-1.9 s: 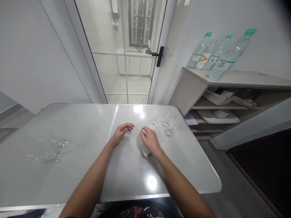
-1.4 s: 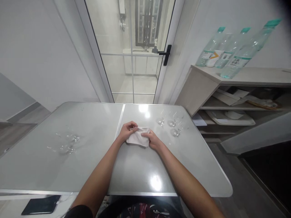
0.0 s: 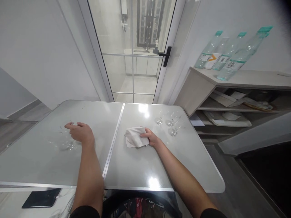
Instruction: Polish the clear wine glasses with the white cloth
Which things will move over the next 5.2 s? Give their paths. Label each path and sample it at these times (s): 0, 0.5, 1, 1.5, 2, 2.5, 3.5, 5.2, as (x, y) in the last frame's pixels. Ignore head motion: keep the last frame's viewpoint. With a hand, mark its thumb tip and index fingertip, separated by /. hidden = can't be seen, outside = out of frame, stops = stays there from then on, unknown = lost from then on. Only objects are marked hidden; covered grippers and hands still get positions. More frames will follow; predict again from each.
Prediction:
white cloth: (136, 137) (138, 132) (140, 128) (144, 126) (146, 128) (143, 129) (144, 127) (144, 130)
clear wine glass: (69, 131) (110, 110) (123, 122) (136, 125) (139, 127) (137, 127) (139, 126) (138, 128)
left hand: (80, 125)/(73, 123) (106, 114)/(106, 115) (114, 114)/(119, 113) (136, 128)/(136, 121) (136, 127)/(134, 126) (127, 121)/(127, 126) (128, 121)/(127, 127) (129, 122)/(128, 127)
right hand: (141, 137)/(138, 131) (144, 134)/(143, 128) (147, 124)/(147, 121) (142, 130)/(145, 125) (144, 127)/(147, 120) (143, 129)/(143, 121) (144, 128)/(145, 120) (146, 126)/(144, 119)

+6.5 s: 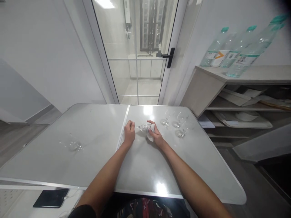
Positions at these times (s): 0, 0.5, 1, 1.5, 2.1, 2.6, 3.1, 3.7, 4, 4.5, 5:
white cloth: (150, 130) (149, 131) (149, 130) (150, 131) (148, 130) (148, 131) (147, 130) (153, 126) (156, 126) (148, 133) (149, 134)
clear wine glass: (143, 128) (143, 129) (143, 128) (144, 130) (142, 129) (145, 127) (146, 128) (149, 127) (153, 127) (148, 129) (142, 128)
left hand: (133, 123)/(133, 128) (136, 125)/(133, 129) (135, 125)/(133, 129) (135, 125)/(133, 129) (134, 125)/(130, 129) (138, 126)/(134, 129) (142, 130)/(138, 131) (142, 125)/(139, 130) (148, 128)/(145, 132) (141, 126)/(140, 121) (143, 126)/(141, 120)
right hand: (149, 129)/(148, 122) (150, 129)/(148, 124) (149, 129)/(148, 123) (150, 127)/(148, 121) (146, 133)/(145, 125) (155, 128)/(148, 121) (147, 136)/(149, 119) (150, 131)/(154, 122) (158, 125)/(157, 122) (148, 129)/(148, 128) unknown

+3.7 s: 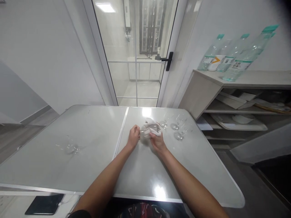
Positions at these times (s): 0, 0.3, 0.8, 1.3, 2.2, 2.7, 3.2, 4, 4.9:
white cloth: (152, 128) (155, 128) (147, 135) (148, 136) (151, 139) (140, 149) (153, 147) (156, 140) (141, 134)
clear wine glass: (148, 130) (153, 129) (147, 131) (142, 130) (140, 129) (141, 134) (164, 131) stops
left hand: (141, 127)/(138, 132) (147, 131)/(144, 134) (140, 129)/(140, 123) (143, 129)/(141, 122) (142, 130)/(136, 121) (147, 132)/(143, 122) (145, 130)/(145, 126) (144, 129)/(146, 130) (138, 125)/(139, 128)
right hand: (150, 134)/(154, 124) (157, 127)/(156, 124) (147, 132)/(147, 130) unknown

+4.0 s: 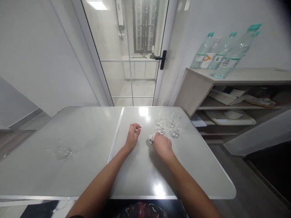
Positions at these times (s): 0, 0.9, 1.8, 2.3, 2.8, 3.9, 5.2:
white cloth: (152, 139) (137, 134) (138, 141) (138, 141) (139, 138) (141, 141) (140, 144)
clear wine glass: (60, 152) (60, 152) (60, 152) (73, 140) (82, 131) (138, 132) (135, 135)
left hand: (140, 129)/(142, 130) (133, 125)/(135, 128) (83, 125)/(79, 125) unknown
right hand: (156, 143)/(157, 136) (143, 132)/(145, 128) (142, 135)/(140, 131) (140, 137)/(139, 131) (142, 136)/(142, 128) (141, 133)/(143, 123) (143, 142)/(139, 126)

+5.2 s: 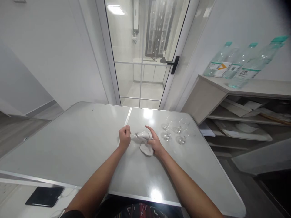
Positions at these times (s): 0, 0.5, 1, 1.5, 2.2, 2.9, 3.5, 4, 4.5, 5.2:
white cloth: (146, 145) (146, 144) (147, 142) (147, 143) (147, 141) (144, 140) (145, 138) (145, 139) (146, 134) (149, 137)
clear wine glass: (141, 136) (142, 135) (141, 135) (141, 136) (139, 133) (142, 136) (141, 133) (142, 133) (146, 130) (150, 133)
left hand: (128, 126)/(129, 134) (130, 126)/(129, 134) (129, 126)/(129, 134) (127, 125)/(127, 134) (126, 125)/(125, 133) (133, 127)/(131, 134) (128, 126)/(128, 133) (129, 125)/(129, 132) (139, 128)/(138, 135) (145, 138)/(141, 144)
right hand: (149, 144)/(146, 127) (149, 143)/(148, 125) (149, 141)/(147, 126) (149, 143)/(146, 126) (149, 141)/(150, 123) (155, 130)/(146, 128) (155, 133)/(148, 124) (153, 137)/(148, 125) (149, 134)/(152, 124) (152, 136)/(157, 123)

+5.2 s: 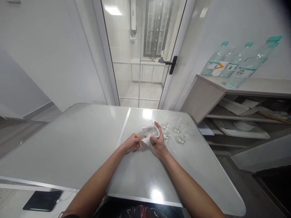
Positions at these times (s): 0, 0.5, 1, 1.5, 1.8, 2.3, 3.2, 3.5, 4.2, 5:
white cloth: (148, 137) (149, 136) (149, 133) (152, 141) (153, 143) (148, 140) (146, 137) (143, 150) (143, 141) (144, 148)
clear wine glass: (149, 133) (151, 133) (149, 135) (150, 139) (151, 135) (152, 134) (139, 132) (136, 132) (138, 132) (141, 136)
left hand: (145, 138)/(141, 144) (145, 139)/(140, 144) (144, 139)/(140, 145) (145, 141)/(140, 145) (145, 135)/(142, 142) (147, 139)/(147, 134) (130, 125)/(135, 125) unknown
right hand: (151, 136)/(156, 123) (152, 132)/(157, 125) (145, 142)/(145, 135) (156, 128)/(152, 131) (162, 130)/(150, 127) (149, 133)/(150, 129) (151, 132)/(150, 127) (143, 137)/(139, 132) (149, 133)/(148, 130) (145, 135)/(145, 133)

